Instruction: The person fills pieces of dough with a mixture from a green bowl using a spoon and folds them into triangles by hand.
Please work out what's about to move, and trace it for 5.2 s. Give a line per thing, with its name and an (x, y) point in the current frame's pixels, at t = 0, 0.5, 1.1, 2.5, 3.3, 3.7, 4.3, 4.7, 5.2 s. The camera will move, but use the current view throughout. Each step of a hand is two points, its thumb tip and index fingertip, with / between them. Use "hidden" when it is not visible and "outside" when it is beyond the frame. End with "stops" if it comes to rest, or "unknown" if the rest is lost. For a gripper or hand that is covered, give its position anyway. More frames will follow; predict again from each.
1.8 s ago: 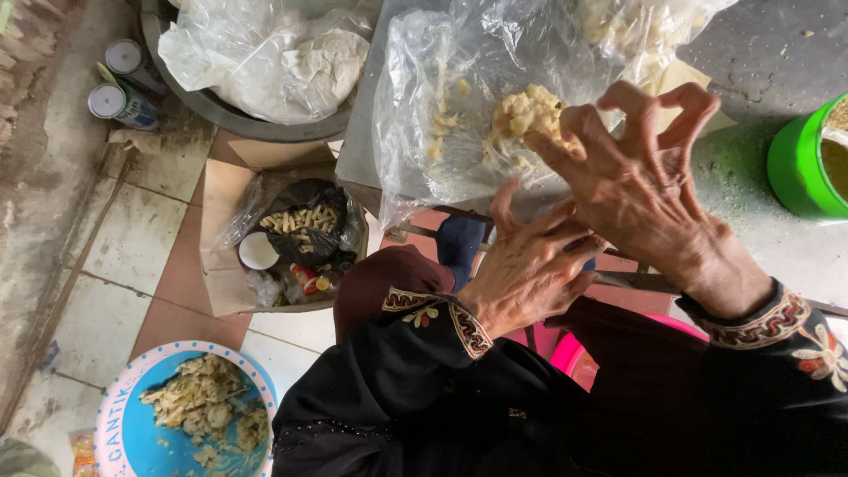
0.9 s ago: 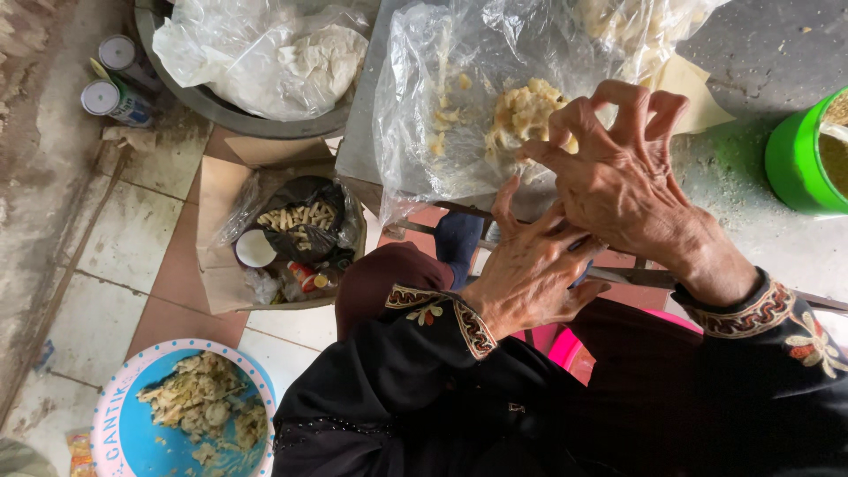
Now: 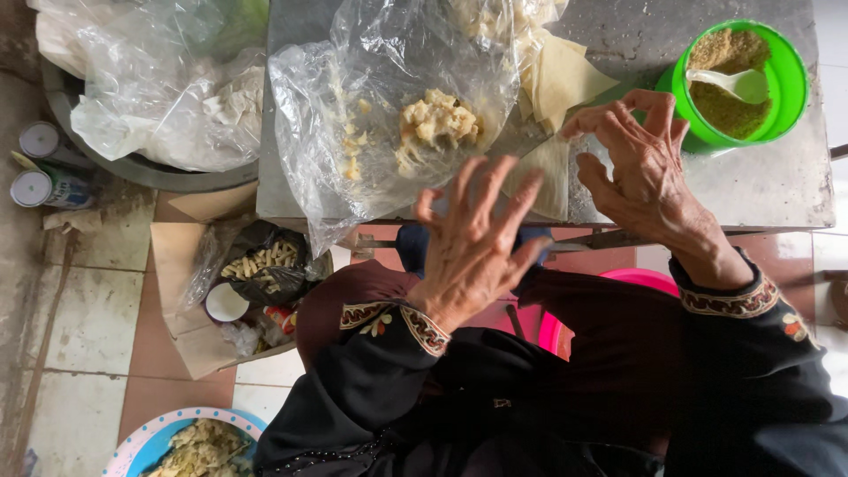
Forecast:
triangular dough wrapper: (546, 180) (551, 180) (544, 182) (528, 180) stops
cream plastic spoon: (734, 83) (734, 83) (734, 83) (734, 83) (734, 83) (734, 83) (721, 99) (712, 110) (759, 93)
left hand: (549, 241)/(534, 174) (539, 247)/(533, 206) (534, 235)/(525, 208) (523, 224)/(535, 202) (523, 224)/(535, 206) (516, 224)/(526, 203) (514, 220)/(523, 200) (519, 224)/(528, 202) (521, 214)/(531, 195)
right hand: (590, 162)/(573, 135) (558, 154)/(565, 129) (569, 150)/(556, 136) (600, 287)/(594, 254) (847, 244)/outside (824, 174)/outside (746, 70)/(754, 75) (754, 106)/(758, 107) (842, 78)/(802, 87)

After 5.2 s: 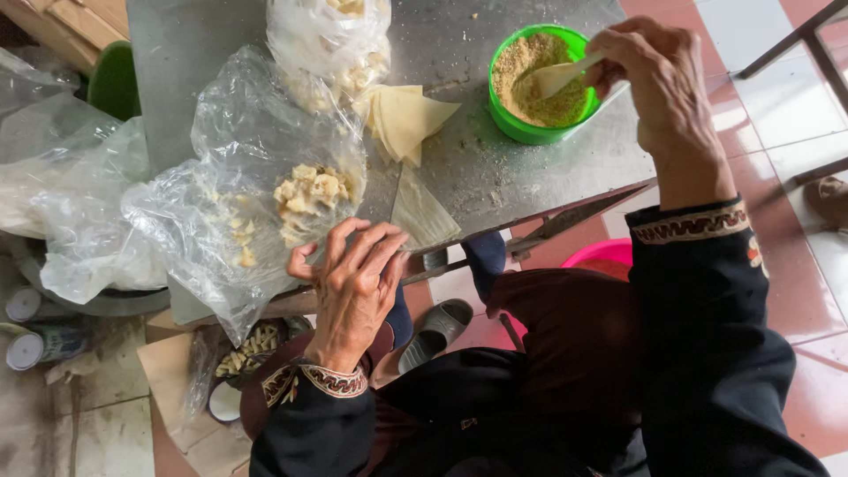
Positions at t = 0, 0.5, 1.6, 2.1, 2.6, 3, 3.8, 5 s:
triangular dough wrapper: (420, 215) (420, 215) (420, 215) (420, 215) (420, 215) (402, 212) (400, 215) (393, 215)
cream plastic spoon: (570, 73) (581, 84) (408, 216) (518, 120) (501, 114) stops
left hand: (403, 252)/(403, 233) (391, 259)/(386, 239) (379, 252)/(369, 234) (374, 247)/(370, 243) (374, 244)/(373, 236) (377, 246)/(374, 236) (376, 244)/(376, 233) (364, 241)/(360, 224)
right hand: (619, 41)/(599, 56) (645, 66)/(635, 92) (458, 196)/(454, 194) (570, 116)/(560, 121) (526, 137)/(541, 101) (411, 251)/(407, 230) (465, 268)/(452, 271) (437, 236)/(426, 220)

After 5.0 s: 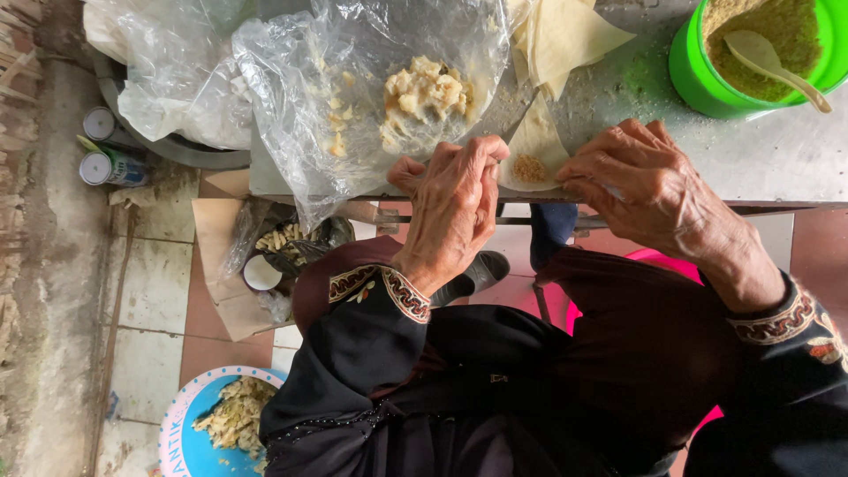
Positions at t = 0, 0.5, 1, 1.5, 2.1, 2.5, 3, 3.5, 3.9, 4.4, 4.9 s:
triangular dough wrapper: (534, 155) (531, 151) (536, 150) (534, 147) (532, 145) (534, 138) (533, 145) (539, 138) (535, 139) stops
left hand: (489, 174)/(500, 153) (501, 180)/(510, 147) (505, 188)/(518, 137) (506, 191)/(519, 131) (520, 186)/(524, 169) (513, 172)/(531, 144) (509, 174)/(527, 144) (515, 177)/(525, 163) (511, 172)/(521, 157) (515, 168)/(524, 144) (520, 163)/(521, 145)
right hand: (567, 195)/(565, 174) (566, 196)/(546, 173) (547, 179)/(549, 162) (536, 205)/(525, 167) (553, 205)/(544, 176) (551, 167)/(543, 150) (544, 166)/(551, 154) (553, 178)/(542, 156) (547, 166)/(551, 150) (546, 158)/(553, 147) (541, 152)/(552, 144)

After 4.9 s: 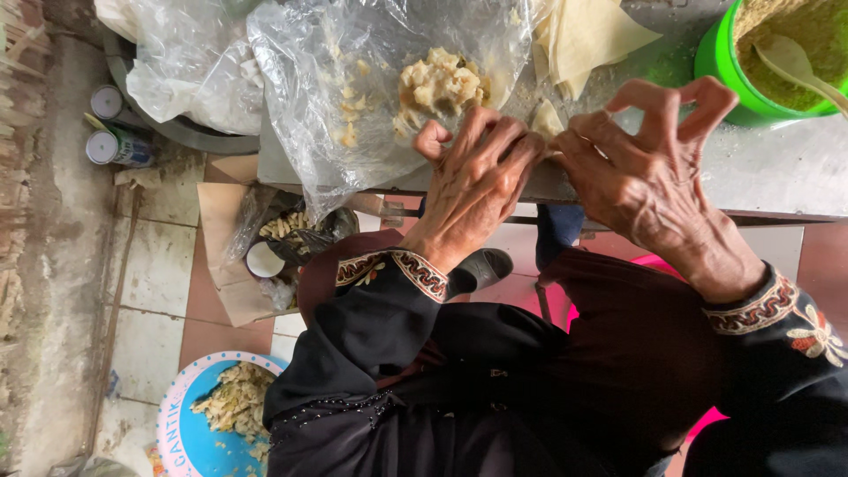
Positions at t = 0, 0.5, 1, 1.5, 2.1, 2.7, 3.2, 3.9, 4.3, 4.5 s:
triangular dough wrapper: (547, 133) (547, 131) (542, 132) (541, 136) (533, 121) (531, 116) hidden hidden hidden hidden
triangular dough wrapper: (603, 37) (603, 37) (603, 37) (603, 37) (603, 37) (603, 37) (603, 37) (579, 24) (554, 136) (570, 137)
left hand: (534, 161)/(536, 142) (528, 162)/(531, 146) (530, 160)/(533, 138) (524, 157)/(526, 136) (510, 141)/(516, 89) (514, 153)/(501, 90) (472, 144)/(426, 97) (494, 150)/(468, 104) (550, 163)/(526, 98) (544, 149)/(542, 123)
right hand: (556, 151)/(567, 143) (561, 148)/(564, 135) (551, 152)/(557, 135) (552, 149)/(558, 131) (560, 131)/(562, 108) (552, 122)/(557, 102) outside outside/(633, 7) (651, 85)/(632, 114) (615, 133)/(598, 129)

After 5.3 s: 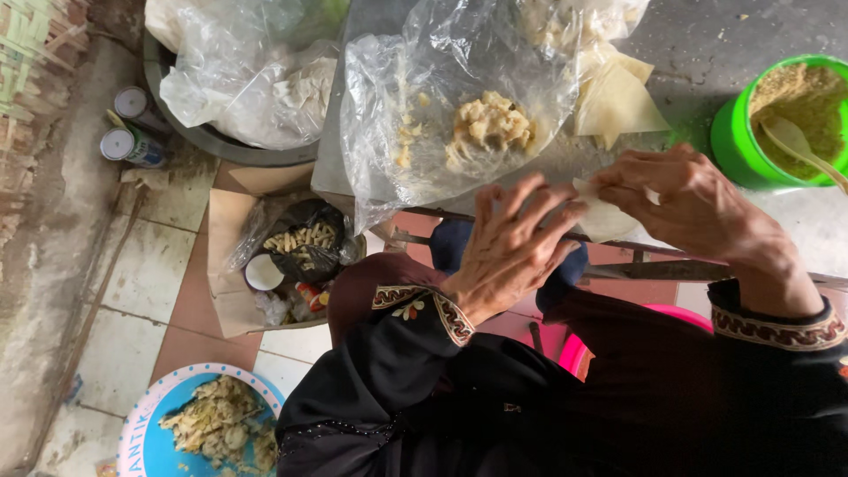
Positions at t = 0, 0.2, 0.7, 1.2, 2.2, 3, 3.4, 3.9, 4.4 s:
triangular dough wrapper: (603, 212) (561, 178) (561, 178) (588, 184) (642, 195) (632, 197) (629, 200) (626, 196) (624, 194)
left hand: (577, 243)/(580, 197) (570, 252)/(566, 204) (552, 252)/(577, 223) (544, 231)/(569, 200) (592, 243)/(587, 203) (588, 238)/(587, 204) stops
right hand: (605, 190)/(597, 183) (576, 165)/(573, 142) (499, 152)/(464, 133) (573, 150)/(556, 150) (674, 194)/(653, 165) (655, 190)/(638, 169) (642, 186)/(620, 163) (657, 191)/(634, 164) (639, 207)/(614, 199)

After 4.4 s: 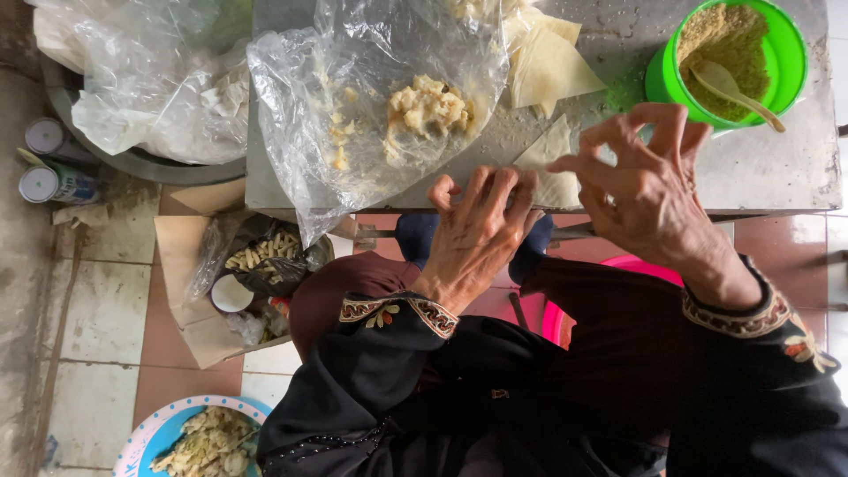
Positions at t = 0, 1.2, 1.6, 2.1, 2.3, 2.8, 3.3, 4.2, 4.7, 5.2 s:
cream plastic spoon: (733, 91) (736, 86) (737, 77) (767, 92) (676, 139) (587, 173) (594, 183) (595, 168) (570, 171) (754, 68)
triangular dough wrapper: (551, 166) (588, 162) (601, 154) (581, 160) stops
left hand: (534, 212)/(526, 179) (552, 211)/(559, 190) (564, 203)/(569, 189) (520, 213)/(525, 167) (508, 209)/(510, 170) (553, 205)/(561, 177) (548, 212)/(562, 201) (513, 202)/(501, 166) (518, 188)/(513, 166) (507, 181)/(510, 183)
right hand: (582, 173)/(557, 168) (749, 102)/(756, 96) (779, 81)/(762, 91) (819, 97)/(800, 102) (729, 132)/(718, 137) (617, 165)/(612, 161) (619, 170)/(609, 167) (631, 155)/(628, 154) (602, 183)/(607, 178) (755, 99)/(785, 66)

